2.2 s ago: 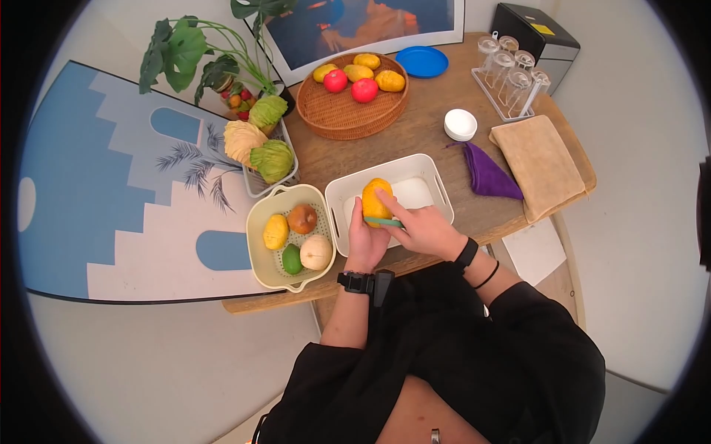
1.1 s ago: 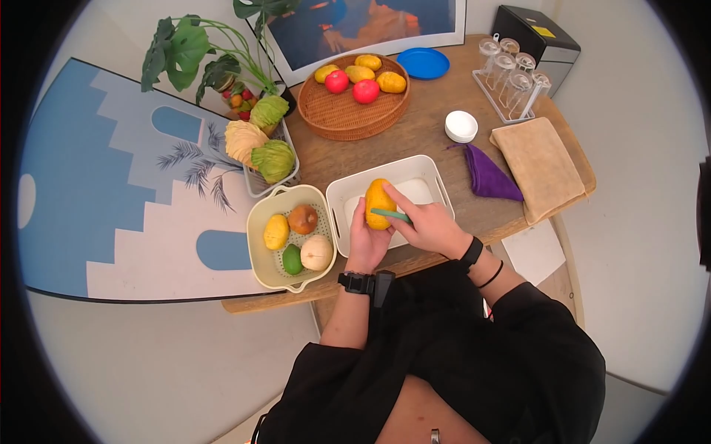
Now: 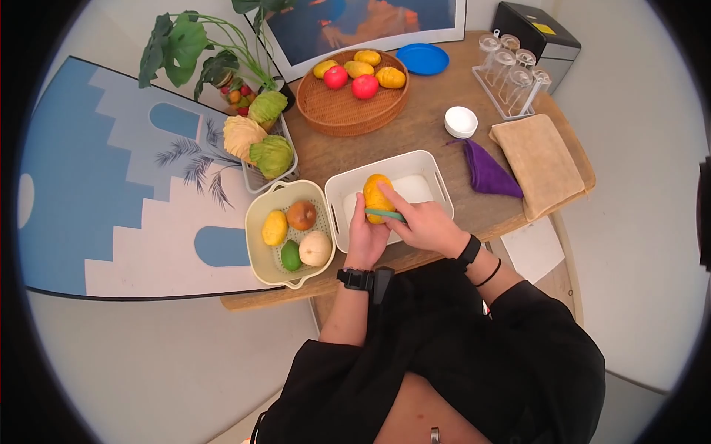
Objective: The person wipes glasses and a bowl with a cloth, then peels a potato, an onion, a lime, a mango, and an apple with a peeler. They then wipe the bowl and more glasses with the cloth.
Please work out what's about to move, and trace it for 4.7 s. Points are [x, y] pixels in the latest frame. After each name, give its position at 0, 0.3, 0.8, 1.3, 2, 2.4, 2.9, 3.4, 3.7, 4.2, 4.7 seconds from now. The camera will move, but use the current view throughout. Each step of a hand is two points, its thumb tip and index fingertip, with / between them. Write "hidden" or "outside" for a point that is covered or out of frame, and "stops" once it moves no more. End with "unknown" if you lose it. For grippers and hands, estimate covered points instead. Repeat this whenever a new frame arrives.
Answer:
yellow potato: [378, 196] [380, 204] [380, 206] [374, 202] [379, 209] [381, 201] [378, 201] [384, 214] [379, 199] [382, 205] [381, 205]
green peeler: [387, 214] [397, 172] [396, 195] [397, 207] [403, 178] [407, 175] [395, 208] [404, 179] [396, 206] [397, 191] [403, 174]
right hand: [389, 222]/[382, 182] [394, 185]/[391, 158] [396, 202]/[390, 172] [395, 214]/[391, 180] [402, 185]/[394, 189] [401, 190]/[396, 178] [394, 218]/[390, 177] [404, 191]/[396, 181] [394, 213]/[389, 180] [394, 203]/[395, 164] [399, 188]/[394, 175]

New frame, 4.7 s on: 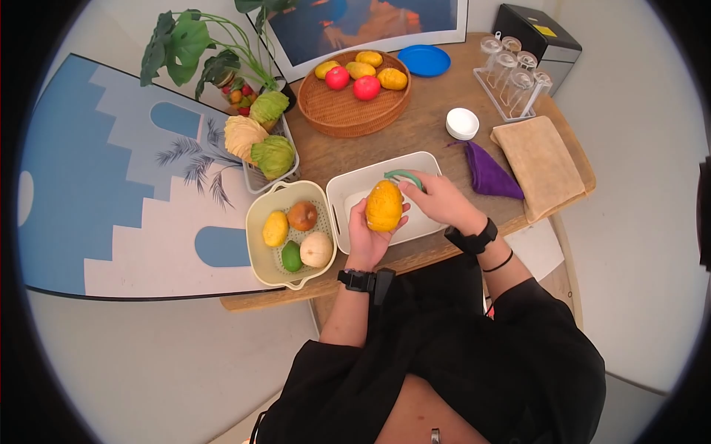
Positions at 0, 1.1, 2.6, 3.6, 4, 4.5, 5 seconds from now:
green peeler: [405, 175] [412, 177] [403, 204] [402, 184] [404, 180] [402, 183] [397, 211]
right hand: [401, 189]/[396, 176] [410, 191]/[410, 161] [401, 213]/[404, 174] [400, 196]/[397, 163] [401, 194]/[396, 166] [399, 196]/[395, 167] [395, 218]/[391, 181]

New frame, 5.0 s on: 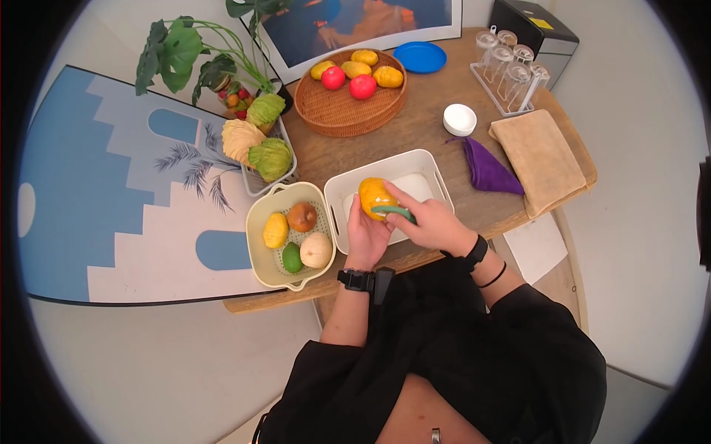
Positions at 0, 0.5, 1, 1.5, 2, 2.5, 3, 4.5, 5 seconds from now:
yellow potato: [375, 196] [381, 209] [380, 193] [383, 206] [377, 197] [381, 206] [381, 197] [388, 205] [406, 203]
green peeler: [394, 211] [402, 175] [395, 218] [404, 185] [397, 210] [399, 178] [393, 222] [410, 166] [419, 170]
left hand: [353, 194]/[378, 184] [357, 199]/[385, 192] [360, 195]/[382, 184] [365, 201]/[383, 188] [354, 195]/[381, 183] [360, 196]/[384, 189] [363, 196]/[383, 184] [367, 196]/[386, 189] [409, 217]/[394, 188]
right hand: [393, 217]/[388, 181] [399, 187]/[395, 165] [395, 224]/[389, 187] [402, 196]/[397, 165] [395, 217]/[393, 181] [397, 190]/[397, 161] [391, 226]/[388, 188] [404, 177]/[407, 158] [414, 179]/[410, 172]

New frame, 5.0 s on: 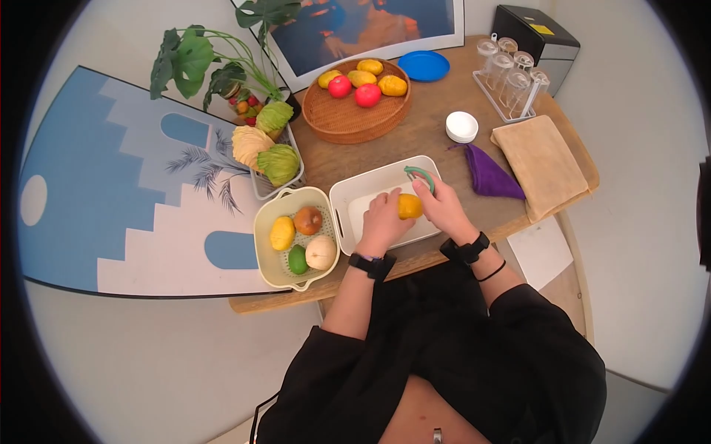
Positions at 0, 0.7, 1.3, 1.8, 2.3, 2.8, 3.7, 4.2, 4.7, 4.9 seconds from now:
yellow potato: [408, 206] [329, 210] [286, 213] hidden hidden hidden [288, 231] stops
yellow potato: [392, 85] [392, 85] [392, 85] [400, 80] [360, 108] [352, 106] [377, 217] [377, 216] [384, 228] [374, 224]
green peeler: [420, 174] [424, 172] [425, 178] [428, 182] [432, 184] [431, 180] [401, 212] [394, 227] [398, 196] [400, 191]
red apple: [368, 95] [368, 95] [368, 95] [368, 95] [341, 110] [327, 108] stops
left hand: [411, 221]/[397, 192] [345, 224]/[314, 205] [302, 211]/[278, 197] [397, 92]/[394, 73] [399, 105]/[388, 94] [363, 116]/[347, 99] [352, 208]/[376, 202] [362, 208]/[380, 200] [381, 229]/[382, 206] [372, 224]/[378, 202]
right hand: [415, 183]/[411, 177] [419, 180]/[413, 174] [419, 185]/[413, 174] [422, 187]/[417, 168] [426, 187]/[417, 170] [425, 185]/[418, 171] [394, 221]/[388, 199] [388, 233]/[384, 201] [393, 204]/[386, 192] [394, 200]/[390, 187]

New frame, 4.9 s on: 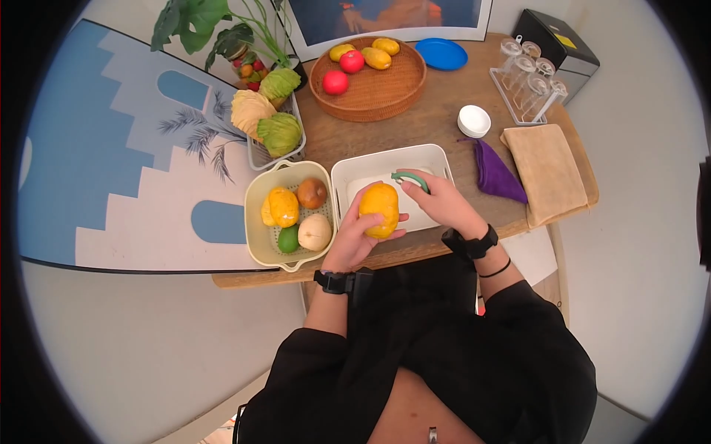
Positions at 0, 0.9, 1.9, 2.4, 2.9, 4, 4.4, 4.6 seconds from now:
yellow potato: [379, 210] [385, 214] [385, 212] [379, 199] [390, 217] [380, 210] [377, 385] [325, 415]
green peeler: [410, 179] [409, 174] [410, 178] [397, 222] [409, 175] [408, 178] [424, 182] [422, 185]
left hand: [378, 211]/[386, 188] [372, 204]/[385, 189] [363, 204]/[388, 193] [355, 192]/[382, 184] [370, 209]/[396, 197] [362, 205]/[387, 194] [313, 386]/[434, 347] [269, 424]/outside
right hand: [404, 187]/[399, 172] [403, 182]/[400, 163] [404, 187]/[401, 164] [393, 228]/[390, 186] [403, 182]/[401, 162] [401, 187]/[395, 175] [414, 189]/[407, 176] [412, 192]/[405, 178]

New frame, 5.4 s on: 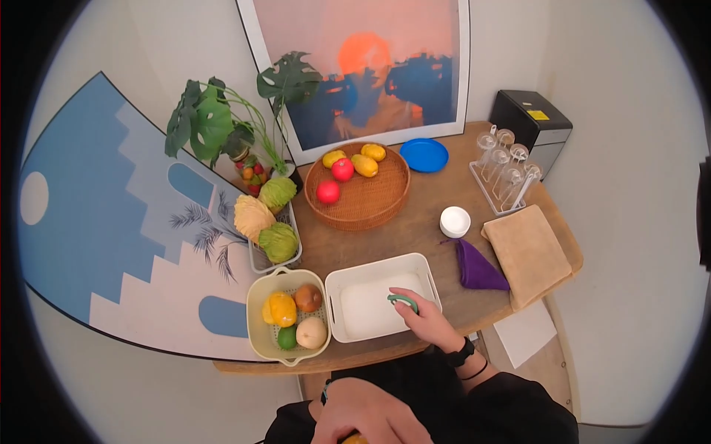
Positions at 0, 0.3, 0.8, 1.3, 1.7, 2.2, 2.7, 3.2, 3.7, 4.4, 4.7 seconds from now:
yellow potato: [354, 440] [329, 442] [350, 299] [362, 308] [370, 326] [362, 308] [368, 329] [365, 306] [372, 329] [372, 321] [360, 314]
green peeler: [404, 300] [399, 302] [409, 295] [380, 317] [388, 291] [376, 331] [390, 293] [384, 322] [392, 292] [390, 297] [390, 300]
left hand: outside outside [330, 300]/[355, 286] [342, 298]/[364, 293] [355, 313]/[375, 307] [349, 304]/[366, 296] [359, 326]/[373, 305] [343, 301]/[368, 293] [358, 323]/[381, 309] [351, 305]/[375, 303] [345, 306]/[370, 300]
right hand: [397, 306]/[391, 290] [392, 308]/[386, 294] [400, 300]/[397, 282] [376, 320]/[372, 290] [382, 297]/[378, 284] [374, 334]/[368, 303] [384, 303]/[375, 285] [379, 327]/[377, 293] [385, 301]/[378, 280] [383, 308]/[380, 286] [381, 311]/[378, 288]

